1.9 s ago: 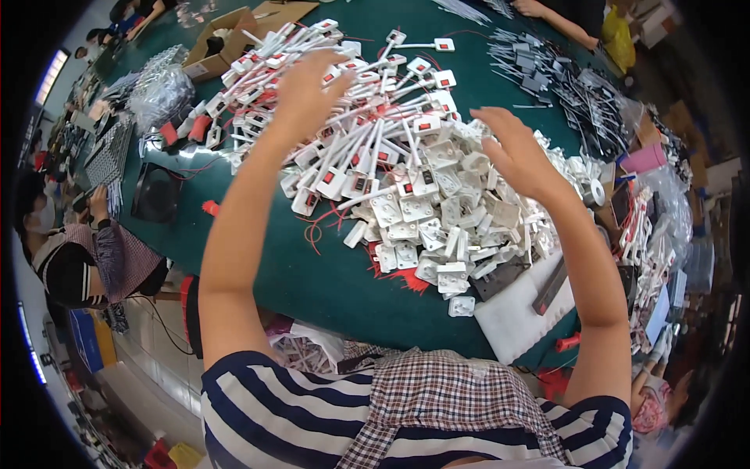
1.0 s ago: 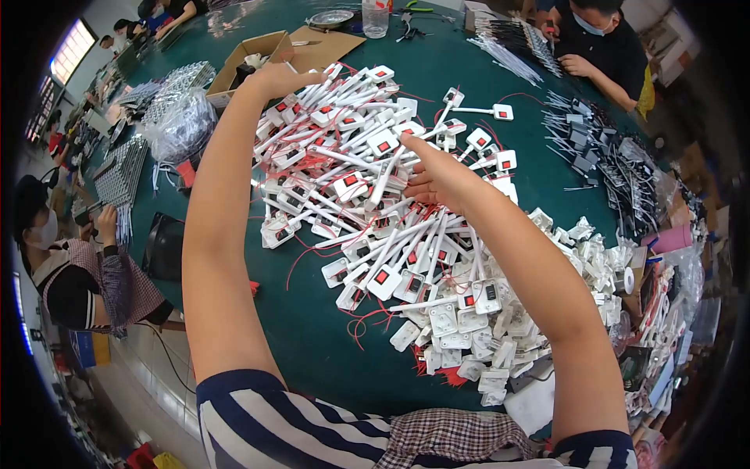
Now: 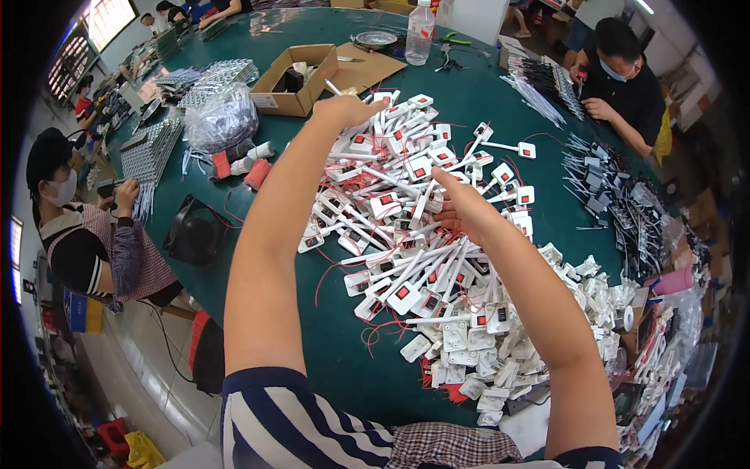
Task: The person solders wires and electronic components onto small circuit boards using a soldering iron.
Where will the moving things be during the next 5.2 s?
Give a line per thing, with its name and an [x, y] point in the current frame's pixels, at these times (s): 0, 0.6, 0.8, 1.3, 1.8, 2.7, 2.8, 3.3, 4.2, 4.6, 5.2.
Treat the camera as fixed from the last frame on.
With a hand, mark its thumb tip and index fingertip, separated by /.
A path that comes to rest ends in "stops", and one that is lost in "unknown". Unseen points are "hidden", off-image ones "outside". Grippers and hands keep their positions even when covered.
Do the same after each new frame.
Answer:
bunch of white switch housings with tubes and red wires: [389, 158] [397, 165] [387, 162] [403, 177] [400, 166] [394, 168] [392, 167] [386, 181] [412, 219] [415, 221] [430, 202]
dark oval object: [320, 130] [320, 130] [320, 130] [320, 130] [320, 130] [322, 128] [322, 128] [323, 128] [335, 123] stops
left hand: [391, 108]/[357, 121] [412, 122]/[373, 123] [412, 128]/[372, 129] [420, 148]/[376, 140] [409, 134]/[372, 133] [320, 115]/[321, 112] [313, 116]/[313, 112] [311, 132]/[311, 124] [335, 120]/[327, 117] [353, 113]/[332, 119] [445, 152]/[420, 174]
right hand: [432, 170]/[441, 196] [442, 161]/[452, 195] [441, 157]/[449, 192] [442, 160]/[446, 193] [444, 166]/[450, 188] [443, 182]/[437, 191] [439, 182]/[433, 192] [333, 125]/[333, 109] [404, 197]/[403, 186] [401, 196]/[400, 187] [492, 178]/[490, 206]

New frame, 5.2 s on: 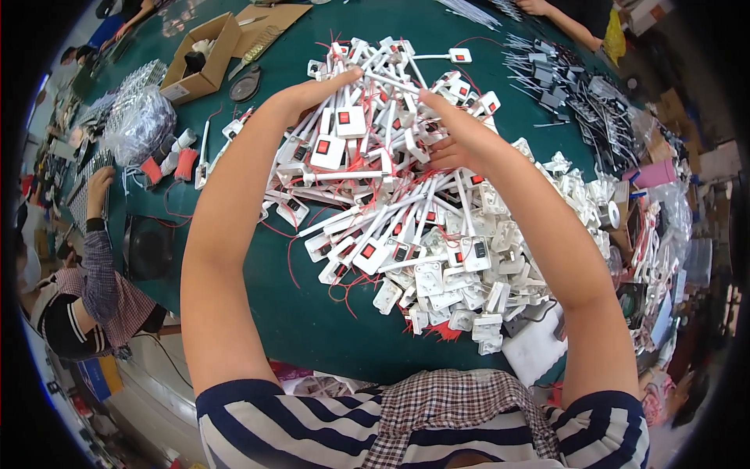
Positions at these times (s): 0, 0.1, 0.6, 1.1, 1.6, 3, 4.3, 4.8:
bunch of white switch housings with tubes and red wires: [363, 135] [355, 136] [355, 139] [377, 109] [491, 93] [579, 250] [617, 263] [617, 263]
red soldering gun: hidden hidden hidden [598, 346] [598, 346] [598, 346] [591, 330] [598, 346]
left hand: [362, 78]/[346, 110] [366, 83]/[345, 108] [362, 88]/[349, 97] [393, 64]/[377, 54] [561, 36]/[534, 35] [604, 221]/[573, 197] [616, 295]/[612, 283] [654, 300]/[660, 280]
right hand: [419, 90]/[431, 122] [402, 93]/[419, 118] [383, 84]/[420, 112] [402, 77]/[443, 108] [592, 38]/[542, 34] [624, 239]/[618, 210] [589, 338]/[585, 342] [594, 369]/[591, 354]

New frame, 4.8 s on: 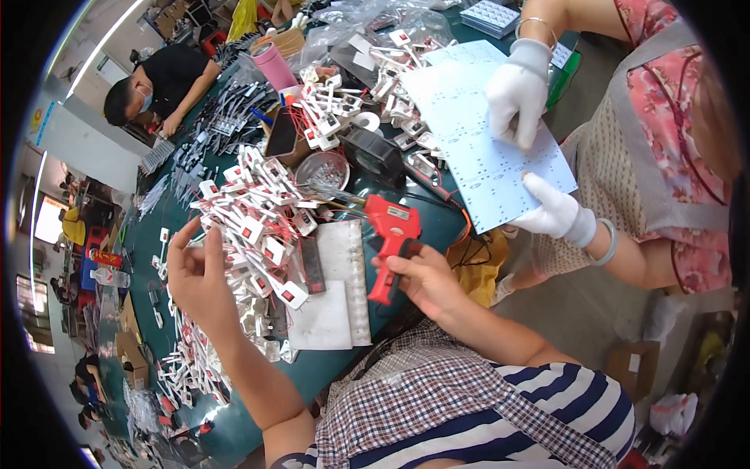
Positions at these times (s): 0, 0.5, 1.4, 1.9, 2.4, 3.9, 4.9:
red soldering gun: [393, 225] [335, 264] [313, 340] [322, 356] [403, 304] [393, 301] [405, 307]
pale blue circuit board panel: [486, 141] [486, 141] [442, 184] [410, 173] [263, 226] [235, 319] [215, 331]
left hand: [211, 232]/[196, 223] [309, 309]/[308, 303] [479, 267]/[441, 214] [443, 254]/[421, 225] [292, 305]/[275, 273] [238, 326]/[241, 310] [242, 327]/[245, 315]
right hand: [390, 258]/[389, 243] [337, 324]/[307, 285] [323, 410]/[297, 360] [330, 424]/[308, 379] [353, 383]/[333, 340] [372, 343]/[355, 299] [378, 344]/[381, 332]

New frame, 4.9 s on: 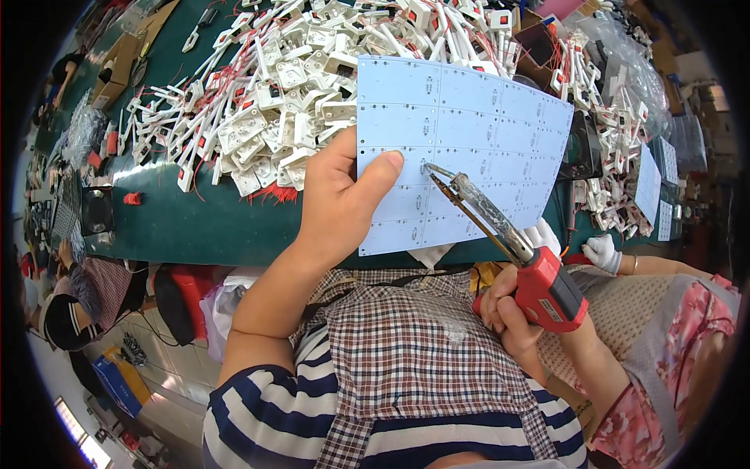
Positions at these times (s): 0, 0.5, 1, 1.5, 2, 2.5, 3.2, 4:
red soldering gun: [547, 293] [547, 293] [553, 296] [548, 299] [497, 342] [501, 321] [609, 271] [586, 226]
pale blue circuit board panel: [459, 152] [461, 152] [448, 158] [452, 169] [655, 200] [653, 193] [675, 190] [675, 190]
left hand: [394, 152]/[400, 139] [395, 157]/[402, 141] [391, 157]/[399, 143] [391, 152]/[402, 135] [527, 184]/[525, 155] [573, 200]/[568, 170] [474, 215]/[472, 207] [342, 70]/[345, 49]
right hand: [503, 301]/[503, 289] [502, 302]/[502, 290] [504, 304]/[503, 286] [494, 303]/[494, 304] [465, 334]/[475, 304] [459, 322]/[477, 285] [567, 263]/[567, 239] [540, 224]/[544, 202]

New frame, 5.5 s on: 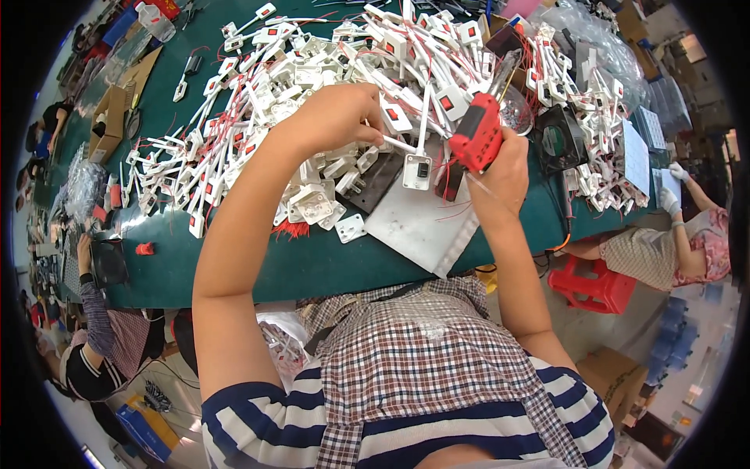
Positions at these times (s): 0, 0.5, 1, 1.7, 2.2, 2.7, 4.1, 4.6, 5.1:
red soldering gun: [477, 132] [449, 165] [511, 147] [430, 182] [537, 129] [605, 112] [485, 228] [460, 218] [388, 211]
single white switch housing with tube and red wires: [416, 171] [416, 159] [423, 174] [394, 212] [404, 230] [435, 244] [417, 219] [416, 217] hidden
left hand: [373, 141]/[372, 133] [391, 161]/[386, 153] [389, 188]/[385, 183] [385, 222]/[382, 218] [415, 198]/[416, 186] [451, 206]/[450, 192] [407, 191]/[395, 188] [400, 201]/[394, 193] [396, 235]/[385, 204]
right hand: [465, 158]/[497, 129] [433, 183]/[474, 149] [488, 163]/[520, 142] [444, 185]/[445, 158] [498, 125]/[529, 94] [511, 119]/[546, 93] [444, 239]/[477, 214] [428, 226]/[462, 204] [411, 220]/[421, 203]

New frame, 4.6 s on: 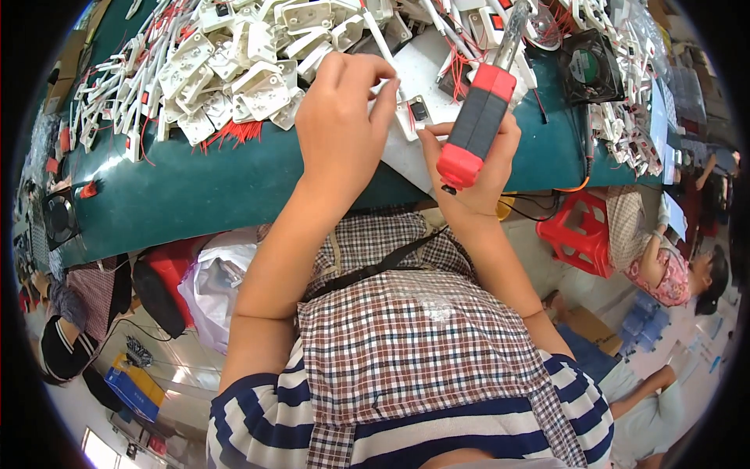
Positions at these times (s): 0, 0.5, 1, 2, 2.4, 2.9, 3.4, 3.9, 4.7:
red soldering gun: [475, 127] [374, 103] [369, 75] [355, 36] [365, 46] [370, 68] [474, 99] [501, 168] [584, 216]
left hand: [392, 93]/[385, 81] [382, 143]/[370, 101] [377, 128]/[363, 82] [375, 80]/[375, 48] [383, 84]/[382, 53] [402, 132]/[391, 86] [405, 144]/[414, 106] [415, 129]/[419, 114] [405, 127]/[401, 119]
right hand: [427, 133]/[481, 107] [405, 121]/[422, 99] [391, 90]/[413, 78] [386, 45]/[404, 49] [392, 58]/[410, 56] [406, 85]/[421, 72] [444, 127]/[475, 93] [434, 136]/[476, 121] [521, 219]/[547, 168]

